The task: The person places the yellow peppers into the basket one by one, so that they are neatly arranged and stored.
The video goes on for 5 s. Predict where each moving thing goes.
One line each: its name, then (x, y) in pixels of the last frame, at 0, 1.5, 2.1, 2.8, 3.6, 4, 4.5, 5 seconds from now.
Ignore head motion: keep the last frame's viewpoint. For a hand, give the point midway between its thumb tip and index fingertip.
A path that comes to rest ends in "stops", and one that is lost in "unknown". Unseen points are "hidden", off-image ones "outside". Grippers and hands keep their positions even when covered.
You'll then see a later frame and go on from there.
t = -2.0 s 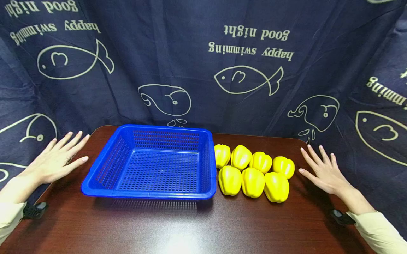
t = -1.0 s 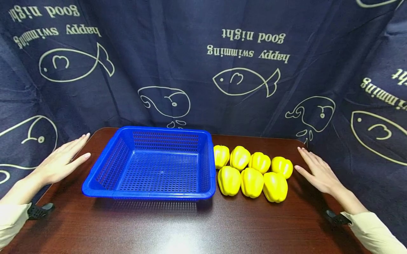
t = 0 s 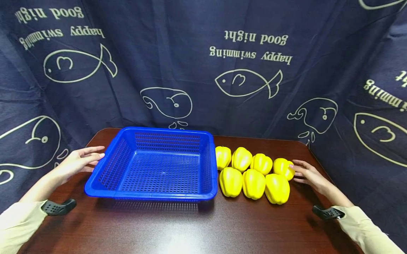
yellow bell pepper: (284, 169) (284, 168) (283, 169) (283, 169) (288, 166) (291, 162) (283, 156) (270, 152)
left hand: (102, 152) (103, 149) (107, 146) stops
right hand: (294, 164) (290, 167) (289, 167) (290, 167) (296, 163) (299, 159) (291, 153) (278, 148)

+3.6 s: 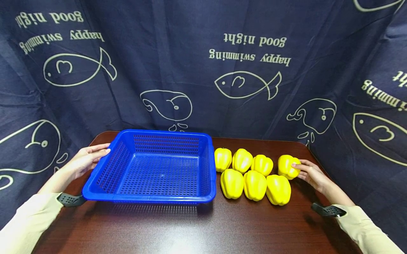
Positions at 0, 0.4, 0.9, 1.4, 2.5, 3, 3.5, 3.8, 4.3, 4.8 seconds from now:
yellow bell pepper: (289, 167) (291, 163) (283, 157) (271, 153) (229, 145) (205, 141) (181, 138) (170, 139) (154, 143) (143, 148)
right hand: (296, 164) (299, 159) (291, 153) (278, 149) (236, 140) (211, 135) (186, 132) (175, 134) (159, 137) (146, 143)

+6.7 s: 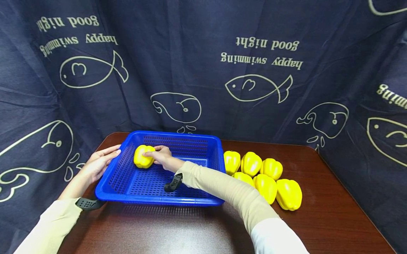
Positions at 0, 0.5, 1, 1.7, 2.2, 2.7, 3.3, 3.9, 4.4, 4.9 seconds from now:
right hand: (147, 152) (149, 148) (153, 141) (171, 130) (191, 127) (212, 129) (234, 135) (260, 143) (279, 156) (289, 168)

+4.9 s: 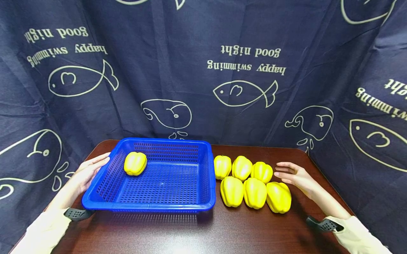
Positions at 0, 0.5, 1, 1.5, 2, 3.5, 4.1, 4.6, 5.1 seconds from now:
yellow bell pepper: (279, 197) (279, 197) (279, 197) (279, 197) (279, 198) (277, 193) (271, 182) (252, 178) (237, 173)
right hand: (277, 170) (283, 179) (282, 188) (283, 191) (284, 192) (288, 188) (285, 176) (272, 169) (254, 164)

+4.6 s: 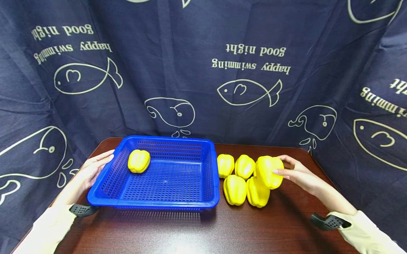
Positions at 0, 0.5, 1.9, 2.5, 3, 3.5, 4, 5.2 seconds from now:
yellow bell pepper: (270, 171) (253, 167) (205, 159) (190, 149) (174, 145) (162, 149) (159, 155) (158, 162)
right hand: (276, 168) (258, 162) (210, 153) (195, 143) (179, 140) (167, 144) (162, 150) (161, 157)

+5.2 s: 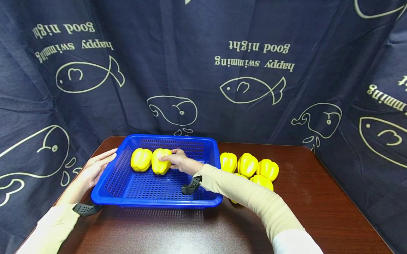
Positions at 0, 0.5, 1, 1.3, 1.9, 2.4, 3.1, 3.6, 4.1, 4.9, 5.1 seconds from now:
right hand: (163, 156) (164, 157) (165, 156) (169, 155) (175, 148) (186, 146) (210, 150) (231, 152) (253, 153) (277, 161) (278, 163)

